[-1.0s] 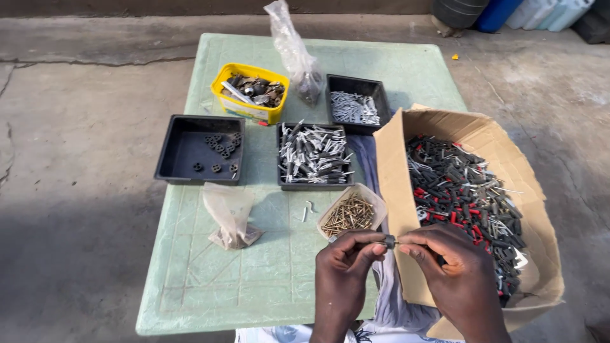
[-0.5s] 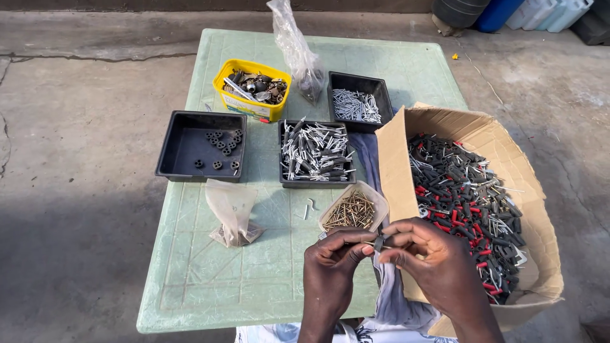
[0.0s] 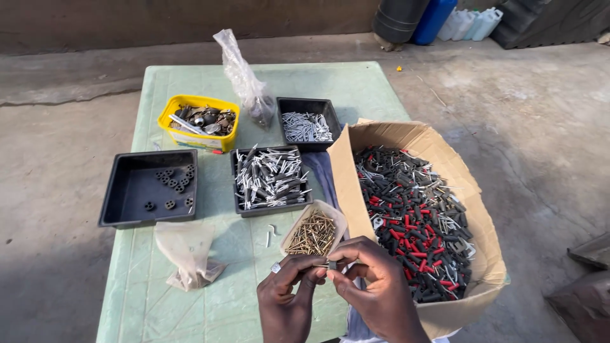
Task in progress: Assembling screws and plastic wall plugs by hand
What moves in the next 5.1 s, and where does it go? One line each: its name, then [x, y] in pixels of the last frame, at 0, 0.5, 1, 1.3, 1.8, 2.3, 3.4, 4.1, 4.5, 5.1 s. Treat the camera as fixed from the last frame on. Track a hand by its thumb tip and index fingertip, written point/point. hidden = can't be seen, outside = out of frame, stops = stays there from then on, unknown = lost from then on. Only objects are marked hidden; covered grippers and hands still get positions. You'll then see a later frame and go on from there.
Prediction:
small black plastic plug piece: [332, 266] [360, 244] [354, 252] [342, 261] [326, 260] [279, 253] hidden hidden hidden hidden
pair of brass screws: [320, 265] [343, 243] [338, 252] [349, 260] [332, 262] [324, 237] hidden hidden hidden hidden
left hand: [322, 266]/[323, 260] [292, 247]/[294, 241] [324, 253]/[322, 234] [329, 257]/[333, 257] [330, 263]/[325, 251] [284, 258]/[278, 252] [412, 320]/[400, 282] [416, 311]/[410, 293] stops
right hand: [331, 273]/[330, 260] [353, 254]/[359, 238] [349, 262]/[352, 245] [342, 269]/[341, 250] [343, 269]/[331, 258] [337, 244]/[329, 232] [402, 277]/[402, 214] [398, 218]/[393, 208] [377, 216]/[371, 217] [388, 211]/[386, 213]

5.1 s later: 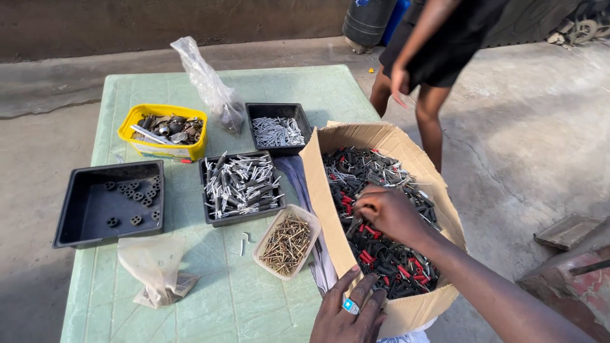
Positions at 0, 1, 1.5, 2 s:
small white hardware piece: hidden [411, 198] [368, 213] [346, 223]
right hand: [360, 212]/[358, 214] [422, 212]/[411, 196] [409, 195]/[402, 193] [419, 219]/[415, 219]

